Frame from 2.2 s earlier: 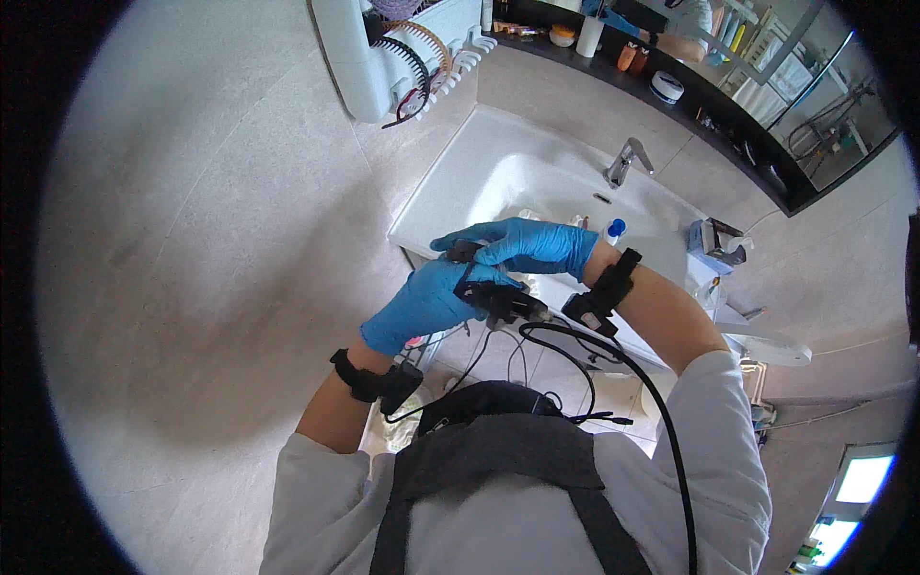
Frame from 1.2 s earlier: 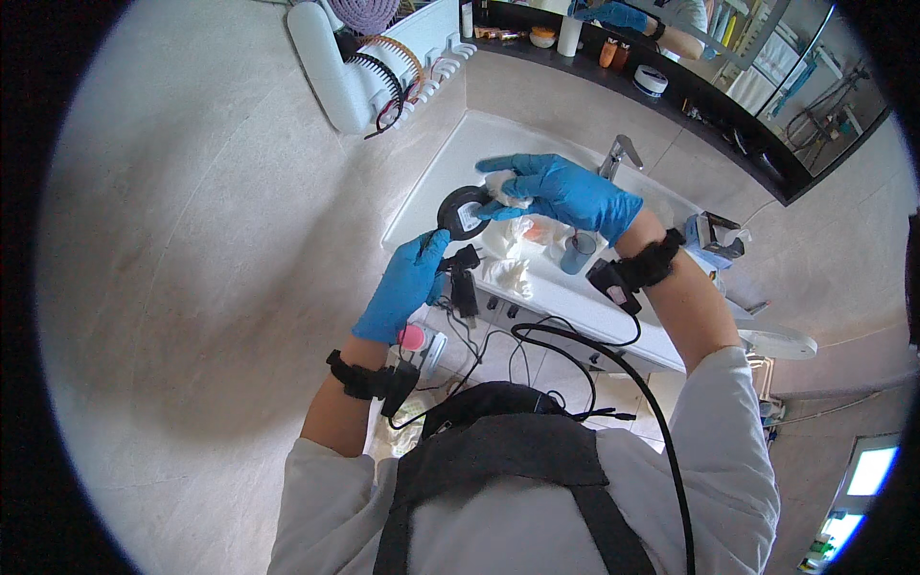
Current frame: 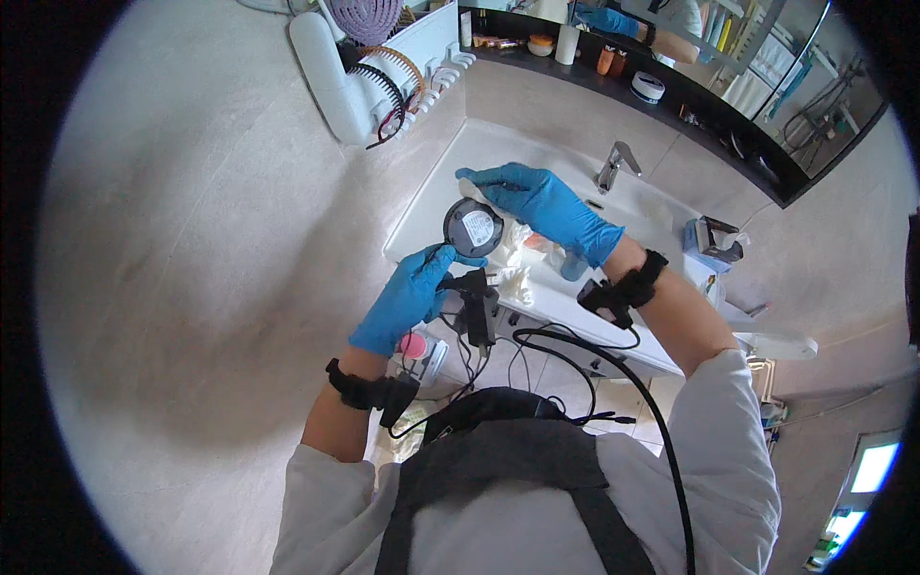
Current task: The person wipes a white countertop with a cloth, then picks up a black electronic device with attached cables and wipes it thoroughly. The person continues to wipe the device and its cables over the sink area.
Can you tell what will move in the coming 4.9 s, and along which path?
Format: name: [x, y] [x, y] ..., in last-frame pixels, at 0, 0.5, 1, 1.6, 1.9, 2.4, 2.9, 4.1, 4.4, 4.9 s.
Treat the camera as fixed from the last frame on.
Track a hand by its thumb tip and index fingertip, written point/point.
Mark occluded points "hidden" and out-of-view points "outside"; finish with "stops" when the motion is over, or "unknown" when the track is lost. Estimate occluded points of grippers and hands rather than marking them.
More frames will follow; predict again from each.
bunch of black round chargers with cables and plugs: [471, 234] [464, 211] [461, 213] [477, 294] [500, 285] [524, 267] [525, 280] [484, 224] [492, 198] [474, 190]
crumpled white wipe: [473, 191] [486, 244] [510, 186] hidden hidden hidden [511, 238] [503, 176] [467, 209] [462, 245]
left hand: [449, 248]/[464, 257] [450, 228]/[458, 242] [455, 239]/[474, 238] [414, 229]/[431, 218] [426, 242]/[427, 222] [449, 255]/[453, 253] [487, 310]/[482, 306] [453, 239]/[462, 252] [458, 238]/[462, 249] [439, 231]/[443, 247]
right hand: [487, 190]/[471, 175] [485, 254]/[471, 235] [527, 214]/[511, 196] [504, 283]/[495, 268] [510, 258]/[505, 260] [523, 244]/[525, 243] [513, 272]/[510, 261] [524, 217]/[516, 195] [489, 253]/[478, 232] [490, 264]/[480, 249]

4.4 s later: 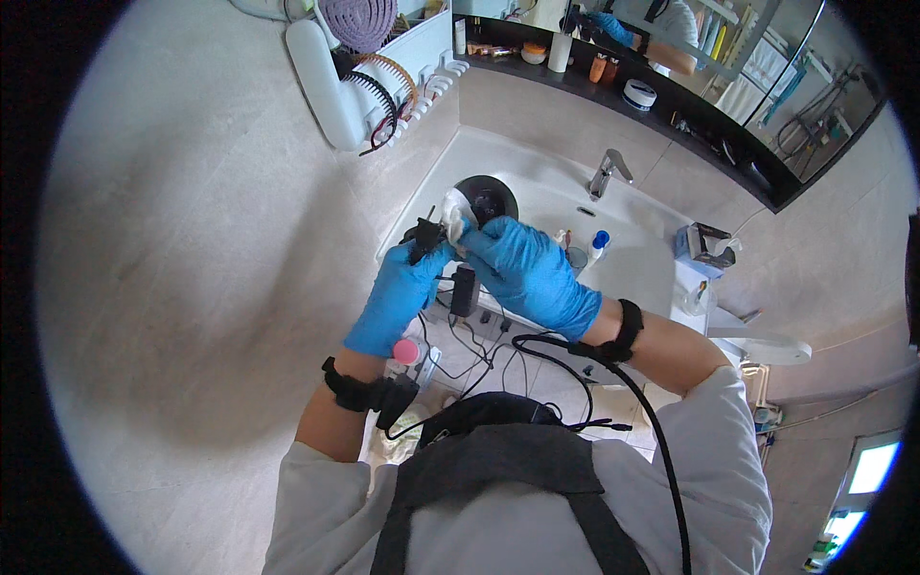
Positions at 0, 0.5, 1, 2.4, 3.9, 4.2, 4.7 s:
bunch of black round chargers with cables and plugs: [482, 204] [464, 196] [460, 204] [502, 281] [453, 204] [452, 213] [420, 246]
crumpled white wipe: [457, 216] [452, 251] [480, 242] [473, 265] [471, 140] [480, 166] [460, 199]
left hand: [448, 244]/[452, 255] [429, 236]/[434, 252] [424, 244]/[437, 246] [466, 283]/[458, 290] [421, 243]/[443, 267] [448, 260]/[467, 259] [436, 254]/[445, 259]
right hand: [478, 259]/[468, 238] [479, 269]/[469, 254] [501, 247]/[494, 233] [489, 262]/[483, 252] [487, 156]/[479, 141] [488, 170]/[479, 158] [451, 218]/[455, 155]

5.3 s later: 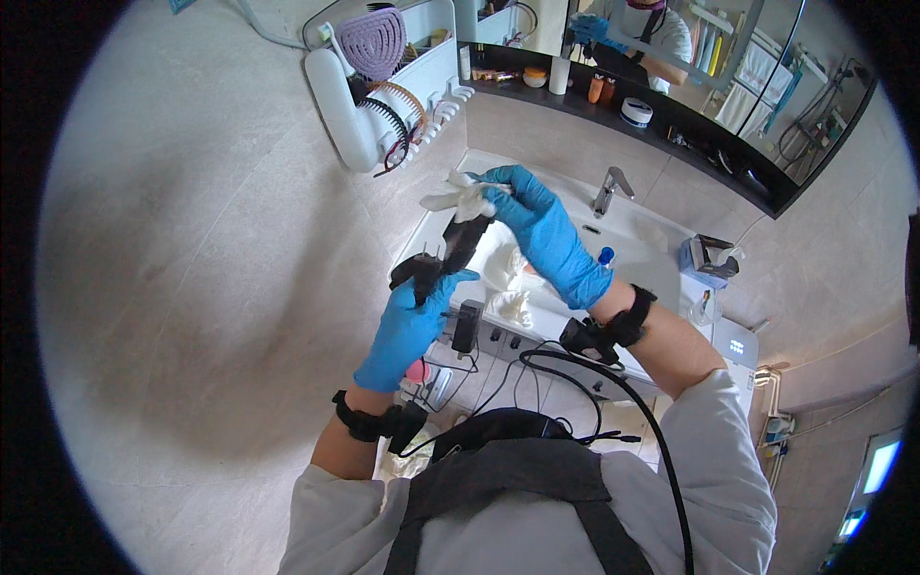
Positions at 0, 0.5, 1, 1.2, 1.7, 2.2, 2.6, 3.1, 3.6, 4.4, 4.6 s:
bunch of black round chargers with cables and plugs: [460, 246] [469, 243] [433, 271] [470, 241] [442, 211] [453, 222] [462, 234] [459, 220] [441, 211] stops
crumpled white wipe: [467, 197] [469, 207] [429, 235] [456, 198] [468, 247] [493, 183] [465, 189] [485, 193] [458, 225] [484, 189] [488, 234]
left hand: [452, 278]/[466, 275] [452, 280]/[475, 287] [453, 274]/[456, 291] [449, 276]/[468, 286] [431, 248]/[456, 265] [444, 260]/[462, 282] [449, 262]/[463, 278] [446, 253]/[472, 272] [440, 252]/[460, 269] [431, 254]/[459, 268] [431, 250]/[459, 265]
right hand: [488, 199]/[477, 185] [494, 218]/[481, 208] [468, 253]/[444, 232] [492, 187]/[473, 179] [469, 249]/[460, 244] [490, 204]/[487, 199] [487, 195]/[468, 167] [502, 204]/[491, 174] [468, 241]/[459, 215] [502, 201]/[488, 170] [493, 233]/[488, 207]

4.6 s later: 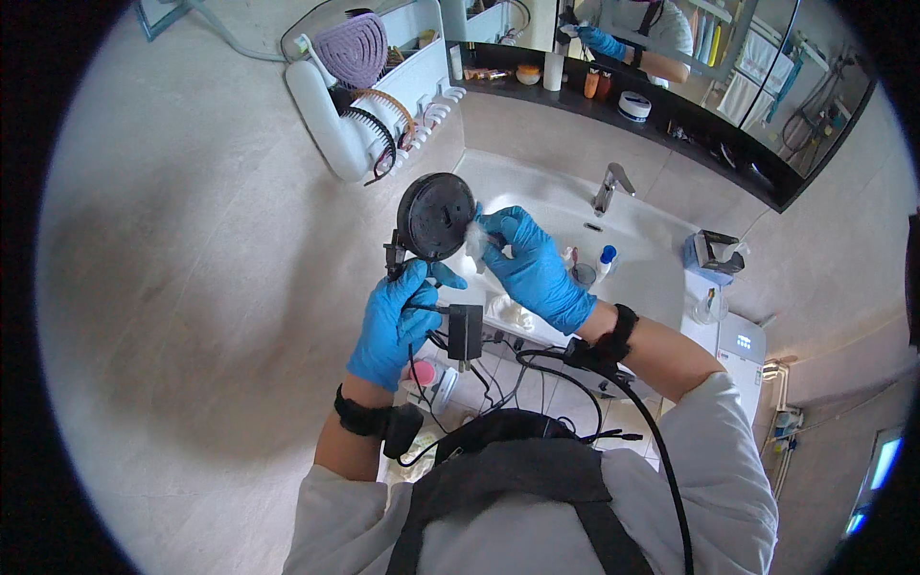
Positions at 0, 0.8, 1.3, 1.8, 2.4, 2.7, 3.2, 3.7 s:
bunch of black round chargers with cables and plugs: [434, 220] [449, 220] [459, 250] [457, 272] [427, 268] [427, 266] [438, 262] [443, 259]
crumpled white wipe: [479, 241] [472, 227] [504, 205] [462, 242] [429, 283] [480, 283] [471, 284] [474, 277]
left hand: [420, 261]/[450, 275] [438, 264]/[453, 273] [446, 284]/[442, 287] [441, 299]/[437, 300] [417, 298]/[418, 293] [414, 295]/[417, 293] [403, 279]/[422, 289] [424, 284]/[433, 289]
right hand: [484, 240]/[477, 214] [483, 242]/[473, 224] [524, 213]/[506, 201] [474, 233]/[462, 227] [455, 295]/[442, 288] [471, 272]/[465, 266] [463, 260]/[456, 265] [468, 259]/[461, 263]

